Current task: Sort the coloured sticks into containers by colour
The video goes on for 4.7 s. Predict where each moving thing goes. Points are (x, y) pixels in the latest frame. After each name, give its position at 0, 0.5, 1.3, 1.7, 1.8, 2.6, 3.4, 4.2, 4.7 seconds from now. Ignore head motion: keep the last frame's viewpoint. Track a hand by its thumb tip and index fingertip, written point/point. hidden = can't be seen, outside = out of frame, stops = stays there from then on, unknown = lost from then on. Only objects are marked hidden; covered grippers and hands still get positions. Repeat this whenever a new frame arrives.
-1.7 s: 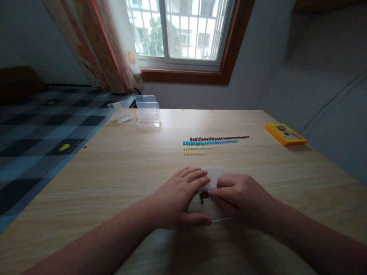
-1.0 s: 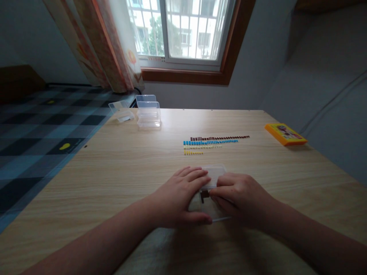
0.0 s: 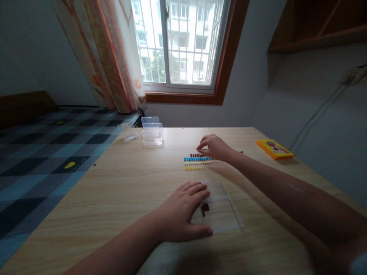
wide brown stick: (191, 156) (189, 154) (187, 155) (187, 154) (186, 151) (215, 216) (216, 209) (211, 205) (211, 205)
right hand: (199, 150)/(197, 151) (187, 152)/(189, 149) (187, 153)/(189, 151) (185, 152)/(188, 150) (185, 149)/(189, 148) (217, 217)/(217, 221) (220, 213)/(220, 217) (218, 208)/(222, 215) (217, 208)/(223, 215)

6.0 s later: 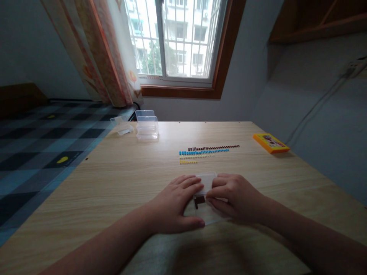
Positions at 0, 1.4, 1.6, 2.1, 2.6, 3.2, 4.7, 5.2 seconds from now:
wide brown stick: (189, 150) (187, 150) (186, 149) (212, 204) (207, 212) (202, 207) stops
right hand: (210, 197)/(212, 204) (186, 147)/(190, 145) (184, 147)/(188, 146) (214, 204)/(213, 208) (210, 211)/(212, 214) (207, 209)/(208, 217) (206, 207)/(209, 212) (213, 187)/(209, 192)

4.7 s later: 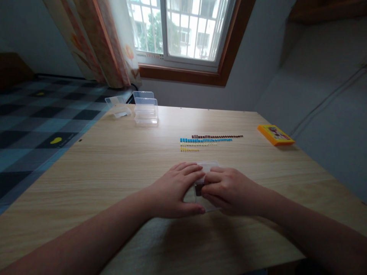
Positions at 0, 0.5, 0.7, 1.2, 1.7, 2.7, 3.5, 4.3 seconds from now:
wide brown stick: (193, 137) (193, 137) (193, 137) (193, 137) (191, 135) (209, 199) (203, 194) (203, 196)
right hand: (205, 195)/(207, 200) (214, 176)/(210, 180) (215, 146)/(211, 147) (192, 135)/(191, 136) (191, 135)/(190, 134) (210, 200)/(207, 203) (209, 198)/(207, 204) (210, 200)/(212, 206)

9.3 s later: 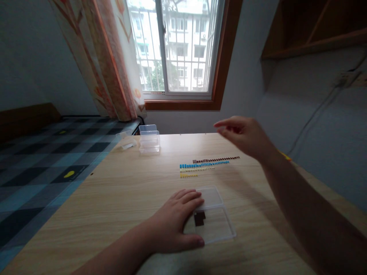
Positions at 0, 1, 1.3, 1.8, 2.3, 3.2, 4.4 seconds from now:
short brown piece: (203, 161) (202, 160) (201, 160) (217, 219) (212, 225) (207, 221) (206, 219)
right hand: (215, 131)/(214, 127) (198, 160)/(202, 159) (199, 159)/(202, 159) (220, 215)/(217, 222) (215, 223)/(216, 231) (214, 225)/(212, 232) (243, 155)/(239, 152)

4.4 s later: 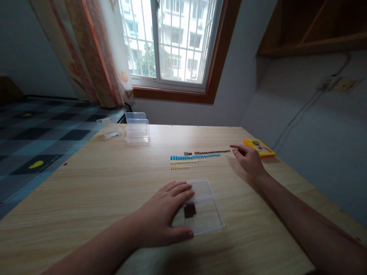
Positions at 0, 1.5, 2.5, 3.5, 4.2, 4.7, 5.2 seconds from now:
short brown piece: (229, 150) (239, 159) (198, 217) (195, 216) stops
right hand: (234, 149)/(229, 147) (238, 160)/(239, 162) (202, 218)/(202, 224) (200, 214)/(202, 217) (190, 153)/(189, 151) (185, 154)/(185, 151) (182, 154)/(181, 153)

